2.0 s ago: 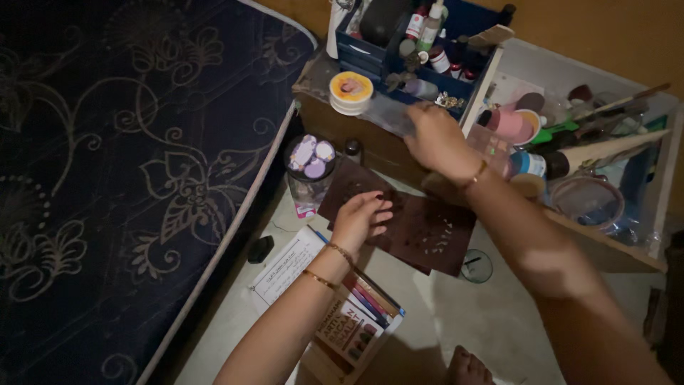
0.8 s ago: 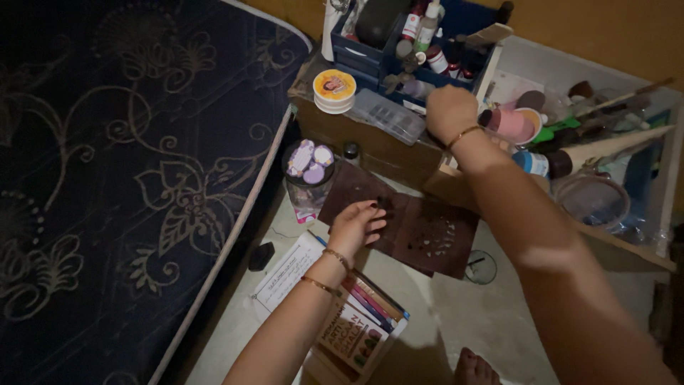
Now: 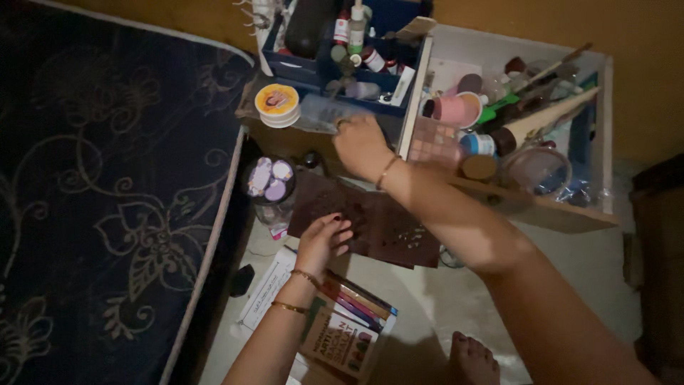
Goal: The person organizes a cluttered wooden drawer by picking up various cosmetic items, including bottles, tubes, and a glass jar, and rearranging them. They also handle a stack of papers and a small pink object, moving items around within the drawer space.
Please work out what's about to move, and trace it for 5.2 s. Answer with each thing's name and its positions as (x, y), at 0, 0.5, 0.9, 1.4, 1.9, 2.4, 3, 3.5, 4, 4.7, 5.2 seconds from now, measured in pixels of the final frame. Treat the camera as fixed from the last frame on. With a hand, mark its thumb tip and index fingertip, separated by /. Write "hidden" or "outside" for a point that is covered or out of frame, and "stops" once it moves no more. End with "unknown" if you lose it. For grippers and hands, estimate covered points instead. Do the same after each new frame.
clear plastic case: (333, 114) (364, 122) stops
yellow-lidded cream jar: (278, 105) (274, 107) (287, 104) (307, 111) stops
brown carved wooden book stand: (366, 222) (366, 222) (366, 222) (366, 222) (359, 223) (377, 208) (371, 204) stops
glass jar with purple-topped lid: (271, 189) (271, 189) (271, 189) (271, 189) (271, 189) (271, 189) (276, 191) (267, 187) (253, 199) (249, 195) (253, 185)
white bead string: hidden hidden hidden hidden hidden hidden hidden hidden hidden (277, 159) (219, 110)
left hand: (335, 222)/(340, 215) (325, 222)/(329, 216) (313, 225)/(318, 218) (304, 231)/(306, 226) (326, 230)/(327, 230) (334, 212)/(333, 208) (287, 222)/(268, 174) (296, 200)/(258, 166) (294, 212)/(245, 191) (292, 204)/(245, 184) (292, 187)/(244, 168)
right hand: (347, 147)/(347, 145) (299, 125)/(281, 106) (291, 135)/(270, 119) (306, 158)/(295, 129) (361, 238)/(349, 222) (387, 248)/(378, 235) (365, 248)/(355, 237) (307, 174)/(295, 166) (283, 177)/(275, 171) (274, 166)/(268, 161) (209, 41)/(197, 31)

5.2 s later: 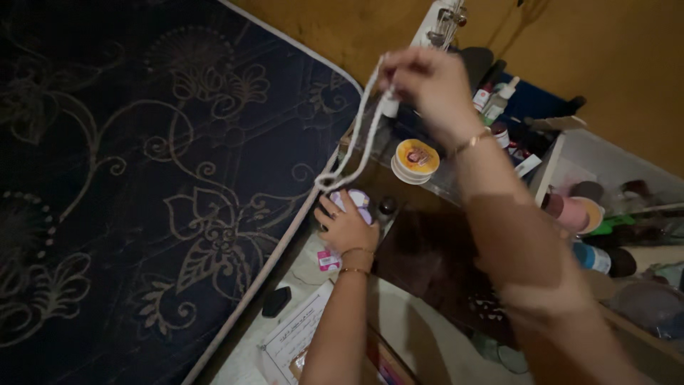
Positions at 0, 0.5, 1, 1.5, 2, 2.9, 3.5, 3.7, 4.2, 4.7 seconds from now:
glass jar with purple-topped lid: (351, 210) (348, 211) (351, 208) (354, 207) (356, 208) (359, 221) stops
white bead string: (361, 134) (390, 105) (383, 117) (383, 128) stops
small black angular case: (277, 302) (277, 302) (277, 302) (277, 302) (277, 302) (277, 302) (277, 302) (276, 302) (289, 282) (411, 168)
left hand: (376, 223)/(340, 189) (374, 222)/(339, 190) (375, 222)/(340, 188) (376, 221)/(342, 187) (379, 225)/(352, 192) (368, 234)/(341, 192) (316, 300)/(310, 285) (284, 314)/(266, 297) (306, 282)/(284, 277) (416, 176)/(404, 157)
right hand: (395, 75)/(388, 63) (426, 27)/(432, 17) (425, 49)/(431, 40) (485, 35)/(483, 37) (557, 168)/(548, 162) (599, 241)/(594, 225) (389, 338)/(383, 321) (404, 353)/(397, 337) (411, 340)/(406, 325) (418, 338)/(411, 322)

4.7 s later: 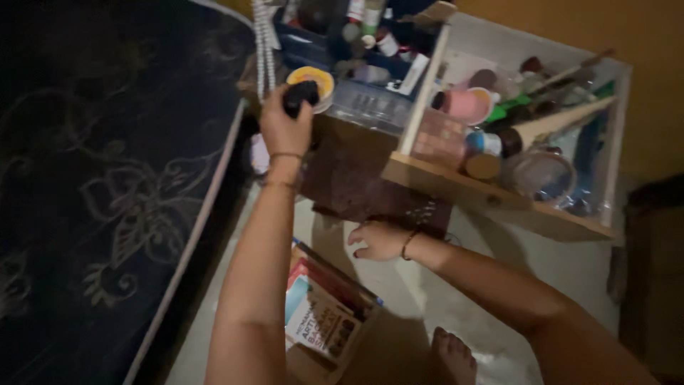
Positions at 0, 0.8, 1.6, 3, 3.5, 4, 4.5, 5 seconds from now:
small black angular case: (300, 97) (304, 81) stops
cream lotion tube: (556, 123) (547, 128) (618, 115) (632, 170) (608, 156) (646, 136) (404, 230) (332, 203)
small clear plastic scrap: hidden hidden hidden (417, 242) (348, 242) (356, 232) hidden hidden
left hand: (307, 105)/(289, 87) (305, 193)/(302, 183) (324, 200)/(323, 191) (392, 223)/(404, 211) (351, 206)/(359, 201) (354, 206)/(344, 210) (401, 246)/(399, 221) (337, 205)/(338, 201)
right hand: (358, 255)/(352, 243) (567, 116)/(564, 92) (664, 98)/outside (438, 231)/(430, 227) (595, 169)/(626, 133) (673, 137)/outside (408, 210)/(401, 187) (414, 267)/(404, 243)

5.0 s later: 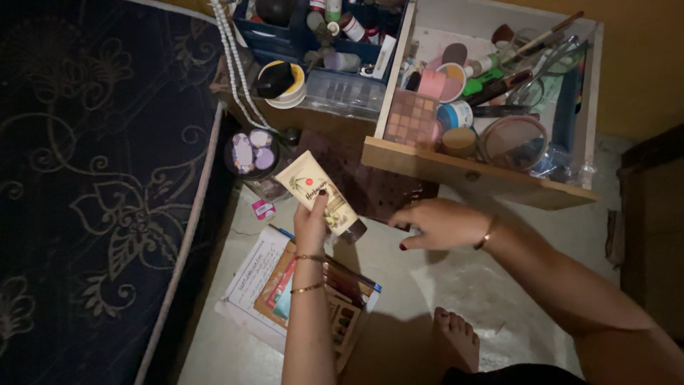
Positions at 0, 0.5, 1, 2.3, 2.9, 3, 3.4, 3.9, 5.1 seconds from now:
cream lotion tube: (320, 195) (352, 190) (369, 38) (380, 42) stops
clear drinking glass: (437, 227) (437, 227) (437, 227) (407, 256) (388, 197) (386, 200) (378, 196) (404, 158) (441, 112)
round clear-lidded compact: (513, 143) (513, 143) (513, 143) (513, 143) (513, 143) (512, 137) (508, 116) hidden hidden
small clear plastic scrap: hidden hidden (329, 236) (371, 243) hidden hidden hidden hidden hidden
left hand: (326, 196)/(327, 192) (348, 206)/(342, 187) (318, 195)/(320, 191) (373, 218)/(386, 214) (402, 232)/(385, 181) (400, 229)/(379, 182) (396, 224)/(372, 181) (419, 191)/(385, 136) (458, 147)/(432, 92)
right hand: (404, 248)/(393, 226) (363, 180)/(361, 159) (381, 28)/outside (414, 261)/(415, 259) (447, 172)/(444, 166) (488, 120)/(492, 121) (480, 131)/(485, 127) (480, 118)/(479, 108) (494, 96)/(493, 99)

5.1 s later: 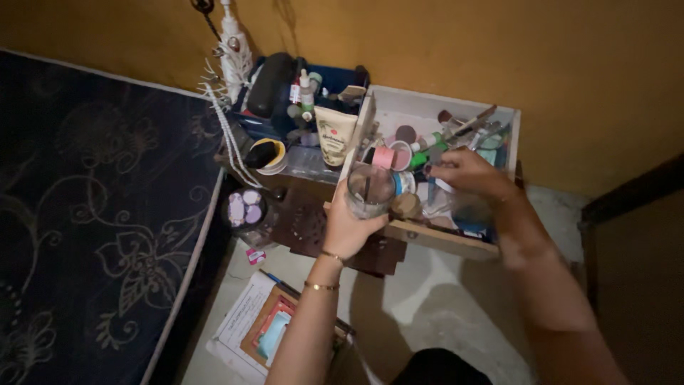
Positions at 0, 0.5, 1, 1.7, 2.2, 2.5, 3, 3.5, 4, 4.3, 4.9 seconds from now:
clear drinking glass: (370, 190) (365, 181) (353, 192) (348, 195) (371, 235) (366, 241) (348, 219) (295, 174) (346, 189) (342, 187) (340, 191)
crumpled clear plastic wrapper: (454, 203) (415, 200) (441, 199) (481, 168) (402, 236) (358, 222) (355, 190) (432, 239) (409, 260) (396, 273) (396, 273)
slim blue cosmetic stick: hidden (384, 154) (365, 173) (343, 196) (379, 234) (376, 233) (354, 217) (294, 171) (345, 190) (340, 188) (337, 189)
left hand: (388, 217)/(366, 175) (373, 207)/(361, 162) (365, 215)/(352, 173) (362, 225)/(350, 180) (371, 260)/(366, 169) (360, 265)/(366, 175) (334, 244)/(344, 160) (307, 205)/(296, 153) (354, 215)/(335, 169) (351, 211)/(330, 165) (349, 214)/(333, 172)
right hand: (432, 174)/(435, 176) (401, 141)/(405, 131) (457, 202)/(452, 189) (481, 171)/(477, 157) (379, 209)/(370, 186) (371, 211)/(363, 197) (357, 195)/(351, 171) (437, 245)/(429, 230) (419, 215)/(414, 199) (415, 219)/(411, 202) (420, 197)/(422, 193)

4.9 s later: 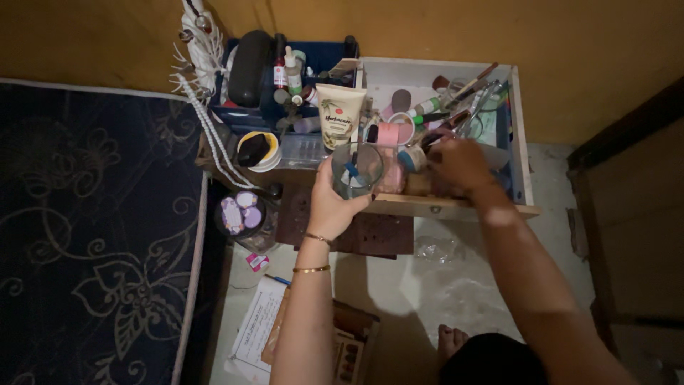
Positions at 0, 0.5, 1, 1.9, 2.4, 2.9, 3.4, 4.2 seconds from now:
clear drinking glass: (356, 171) (353, 170) (353, 172) (342, 171) (343, 174) stops
round clear-lidded compact: (438, 143) (446, 197) stops
black mascara tube: hidden hidden hidden hidden (409, 127) (413, 107) (341, 163) (340, 173)
left hand: (370, 195)/(344, 151) (368, 193)/(346, 152) (367, 196)/(347, 154) (360, 196)/(329, 144) (361, 197)/(330, 145) (361, 198)/(331, 144) (363, 188)/(333, 145) (365, 195)/(345, 169)
right hand: (432, 164)/(433, 160) (457, 142)/(453, 130) (444, 133)/(444, 119) (366, 138)/(375, 124) (418, 123)/(421, 111) (446, 101)/(457, 72) (361, 156)/(351, 138) (454, 119)/(454, 108)

